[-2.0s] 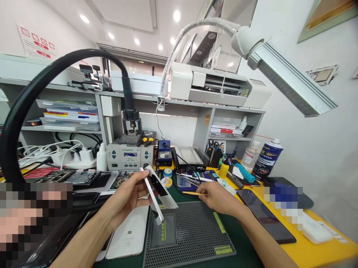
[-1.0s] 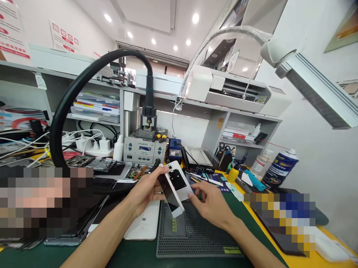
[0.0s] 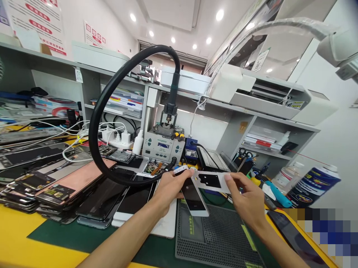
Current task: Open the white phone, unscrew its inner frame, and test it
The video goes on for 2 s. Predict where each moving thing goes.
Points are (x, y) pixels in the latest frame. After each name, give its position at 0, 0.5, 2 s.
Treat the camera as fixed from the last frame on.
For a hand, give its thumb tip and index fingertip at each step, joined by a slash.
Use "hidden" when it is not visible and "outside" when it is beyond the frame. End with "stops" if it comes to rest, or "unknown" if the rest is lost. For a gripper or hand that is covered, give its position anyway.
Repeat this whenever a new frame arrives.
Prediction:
white smartphone: (191, 194) (193, 195) (208, 211)
white phone back cover: (213, 182) (218, 191) (229, 217)
left hand: (194, 169)/(192, 175) (198, 171)/(195, 176) (220, 191)/(215, 201)
right hand: (226, 176)/(223, 178) (221, 183)/(218, 182) (227, 183)/(226, 184)

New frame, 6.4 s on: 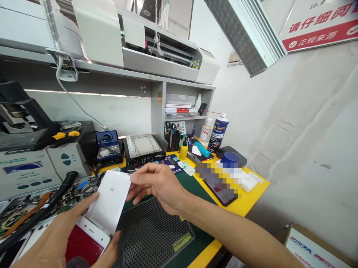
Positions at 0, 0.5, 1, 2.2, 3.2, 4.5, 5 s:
white smartphone: hidden hidden outside outside (79, 251) (123, 197) (136, 181)
white phone back cover: (110, 201) (108, 202) (92, 209) hidden hidden hidden outside
right hand: (128, 179)/(134, 180) (126, 178)/(131, 181) (136, 167)/(137, 172) (71, 263)/(74, 257) outside/(62, 258) (130, 171)/(104, 207) (143, 161)/(120, 186)

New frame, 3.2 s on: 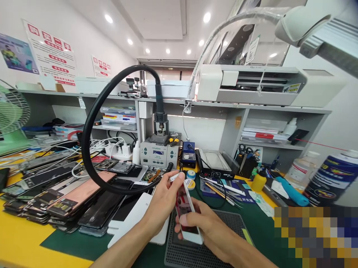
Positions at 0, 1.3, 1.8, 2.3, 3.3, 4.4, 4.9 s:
white smartphone: (186, 209) (211, 193) (219, 186) (215, 188) (212, 190) (202, 193) (202, 192)
white phone back cover: (133, 221) hidden (150, 210) (150, 209) (139, 206) stops
right hand: (179, 219)/(177, 207) (215, 177)/(202, 192) (225, 173)/(210, 184) (222, 175)/(202, 180) (217, 176)/(198, 182) (209, 180)/(187, 191) (209, 180)/(189, 185)

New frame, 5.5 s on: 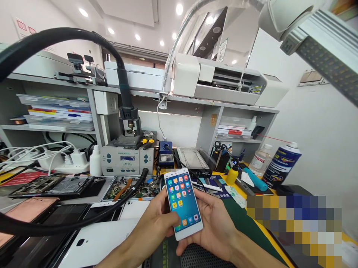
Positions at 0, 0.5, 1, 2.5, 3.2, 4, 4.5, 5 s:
white smartphone: (183, 203) (183, 203) (181, 202) (169, 219) (167, 215) (175, 214) (174, 210) (173, 205)
left hand: (183, 218)/(186, 196) (178, 203)/(185, 194) (179, 198)/(183, 192) (155, 176)/(184, 196) (152, 173)/(181, 191) (171, 180)/(179, 195) unknown
right hand: (190, 186)/(167, 199) (190, 187)/(168, 198) (189, 190)/(168, 198) (183, 202)/(182, 237) (173, 245)/(165, 219) (164, 259)/(163, 213) unknown

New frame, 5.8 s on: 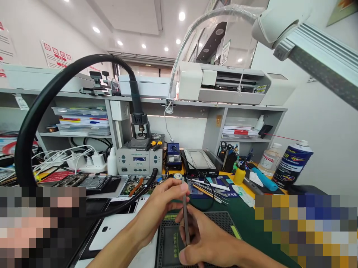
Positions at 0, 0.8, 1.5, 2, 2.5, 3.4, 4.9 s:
white smartphone: (186, 220) (187, 204) (192, 204) (193, 202) (195, 202) (202, 206) (179, 187)
left hand: (187, 183)/(187, 191) (176, 176)/(182, 188) (172, 176)/(175, 186) (171, 176)/(176, 185) (173, 172)/(181, 181) (181, 178)/(192, 186) (172, 176)/(188, 179)
right hand: (181, 264)/(178, 224) (193, 243)/(177, 224) (197, 189)/(171, 224) (199, 185)/(174, 222) (204, 182)/(176, 216) (205, 179)/(176, 212) (190, 202)/(184, 227)

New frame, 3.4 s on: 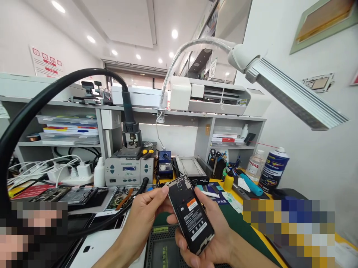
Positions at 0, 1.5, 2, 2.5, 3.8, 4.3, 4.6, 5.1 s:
white smartphone: (190, 214) (168, 196) (167, 197) (166, 197) (170, 193) (172, 197) (178, 197) (179, 193)
left hand: (170, 187)/(181, 194) (161, 185)/(177, 187) (160, 185)/(181, 189) (158, 185)/(179, 190) (163, 183)/(179, 187) (179, 196)/(175, 188) (172, 187)/(175, 189) (168, 187)/(170, 190)
right hand: (194, 187)/(165, 222) (178, 211)/(173, 238) (172, 222)/(169, 241) (169, 223)/(170, 240) (181, 208)/(175, 237) (171, 225)/(168, 216) (188, 212)/(168, 221) (192, 187)/(166, 212)

